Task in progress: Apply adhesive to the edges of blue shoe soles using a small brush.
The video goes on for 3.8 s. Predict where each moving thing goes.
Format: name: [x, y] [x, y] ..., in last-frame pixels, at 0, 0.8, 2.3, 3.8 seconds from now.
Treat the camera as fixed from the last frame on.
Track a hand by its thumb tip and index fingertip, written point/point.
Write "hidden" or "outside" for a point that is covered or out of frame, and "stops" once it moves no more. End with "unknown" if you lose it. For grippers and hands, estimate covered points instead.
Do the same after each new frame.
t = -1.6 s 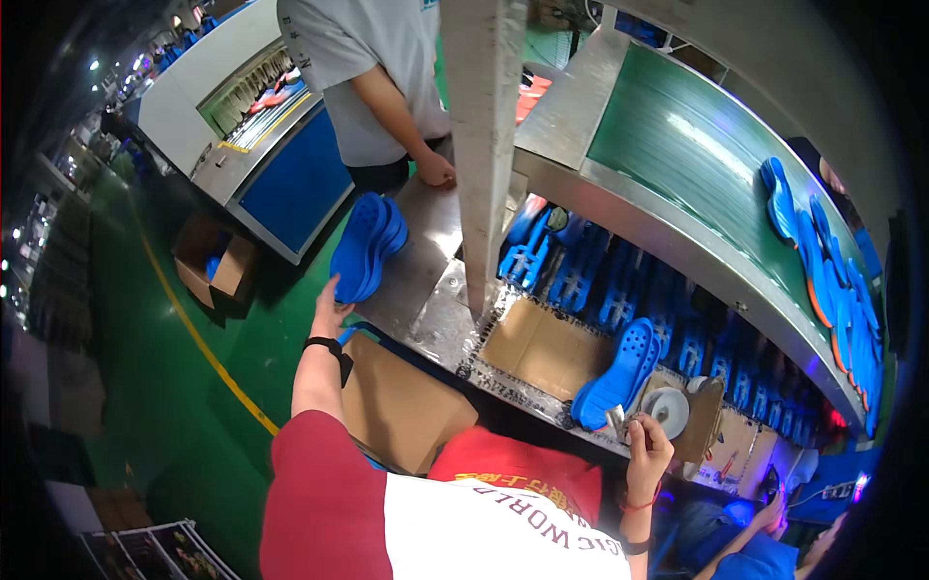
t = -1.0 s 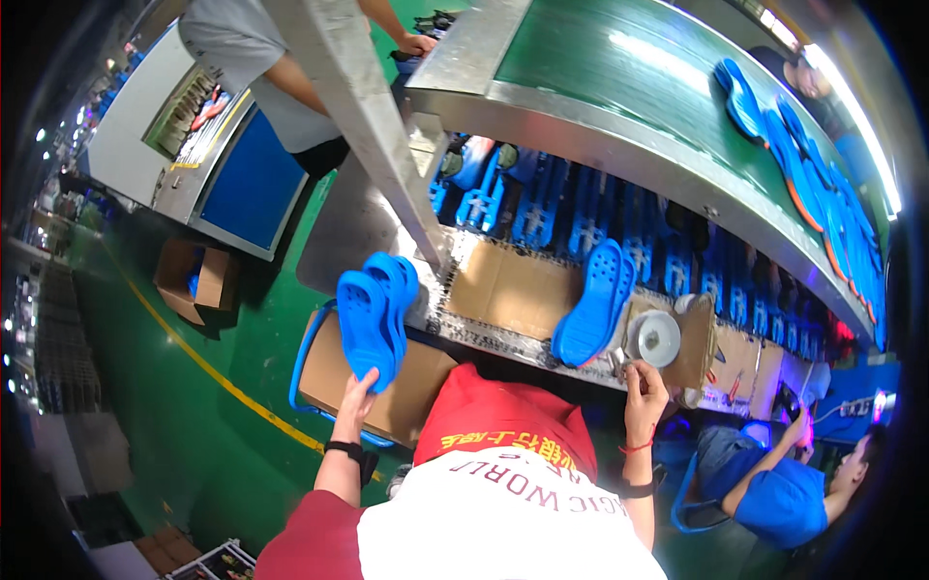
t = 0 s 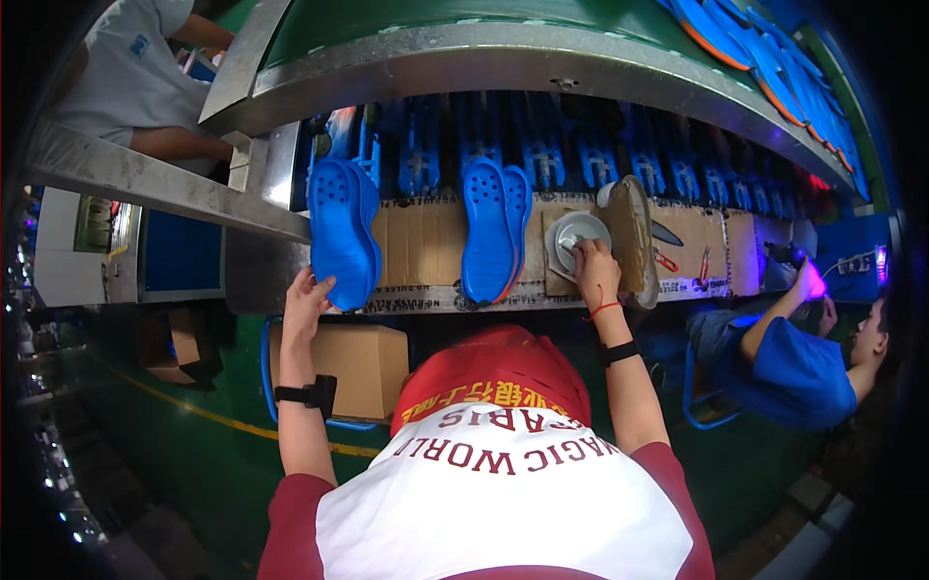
small glue brush: [572, 244] [544, 279] [535, 281] [578, 288]
blue shoe sole: [340, 232] [490, 166] [537, 181] outside
blue shoe sole: [486, 232] [486, 232] [486, 232] [464, 216]
left hand: [334, 280]/[327, 263] [490, 268]/[467, 225] [499, 280]/[481, 228] [463, 284]/[454, 261]
right hand: [578, 250]/[580, 249] [572, 284]/[575, 276] [562, 285]/[565, 276] [600, 292]/[603, 284]

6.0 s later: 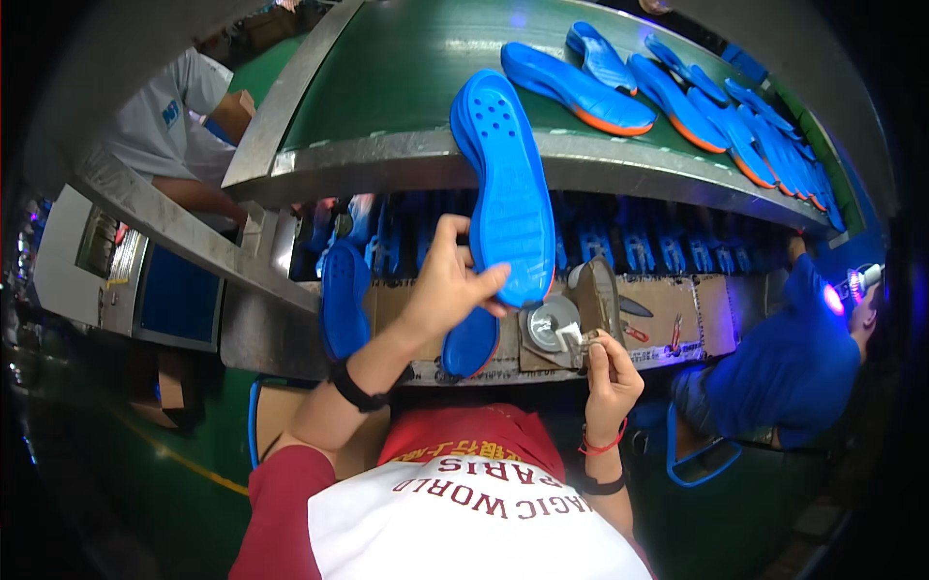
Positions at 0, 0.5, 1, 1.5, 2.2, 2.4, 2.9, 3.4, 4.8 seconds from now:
small glue brush: [576, 339] [559, 337] [547, 323] [543, 320] [540, 330] [505, 347] [508, 340] [506, 344] [526, 346]
blue shoe sole: [507, 188] [528, 21] hidden hidden hidden hidden hidden hidden hidden
blue shoe sole: [344, 300] [344, 300] [341, 299] [336, 301] [424, 252] [449, 242] [466, 245] [480, 246] [537, 104]
left hand: [507, 266]/[482, 235] [551, 81]/[544, 59] [362, 355]/[310, 327] [328, 334]/[325, 331] [449, 337]/[434, 310] [463, 338]/[448, 313] [469, 342]/[454, 312] [470, 344]/[453, 308] [331, 347]/[315, 342]
right hand: [593, 348]/[593, 339] [577, 346]/[577, 339] [555, 331]/[556, 330] [548, 328]/[549, 326] [554, 337]/[555, 332] [528, 349]/[529, 342] [531, 343]/[533, 337] [527, 345]/[530, 339] [545, 346]/[543, 340]

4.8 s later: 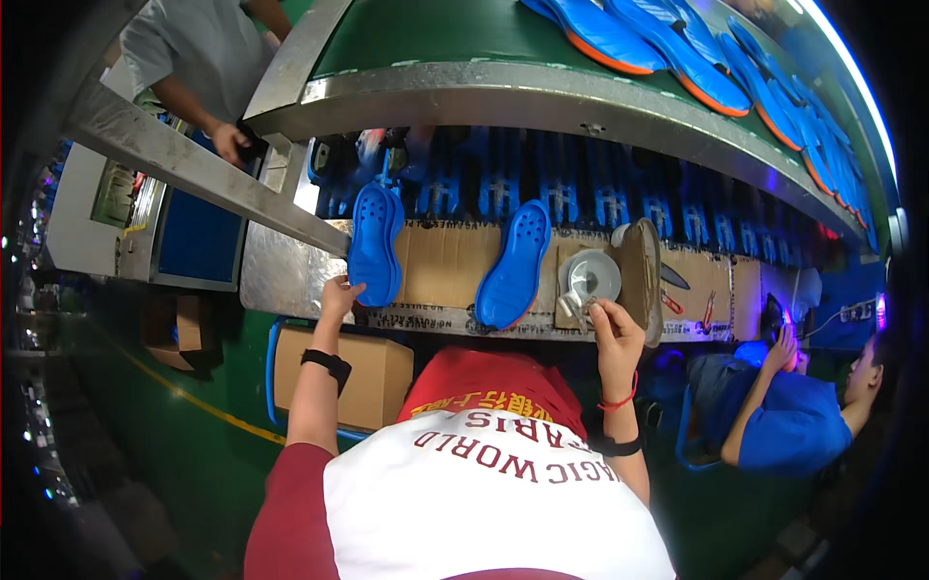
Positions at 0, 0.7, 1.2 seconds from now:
small glue brush: [575, 307] [533, 307] [534, 301]
blue shoe sole: [373, 245] [486, 195] [534, 202]
left hand: [362, 285]/[345, 279] [484, 298]/[465, 263] [492, 304]/[477, 258]
right hand: [594, 310]/[592, 304] [557, 307]/[558, 299] [558, 303]/[559, 295]

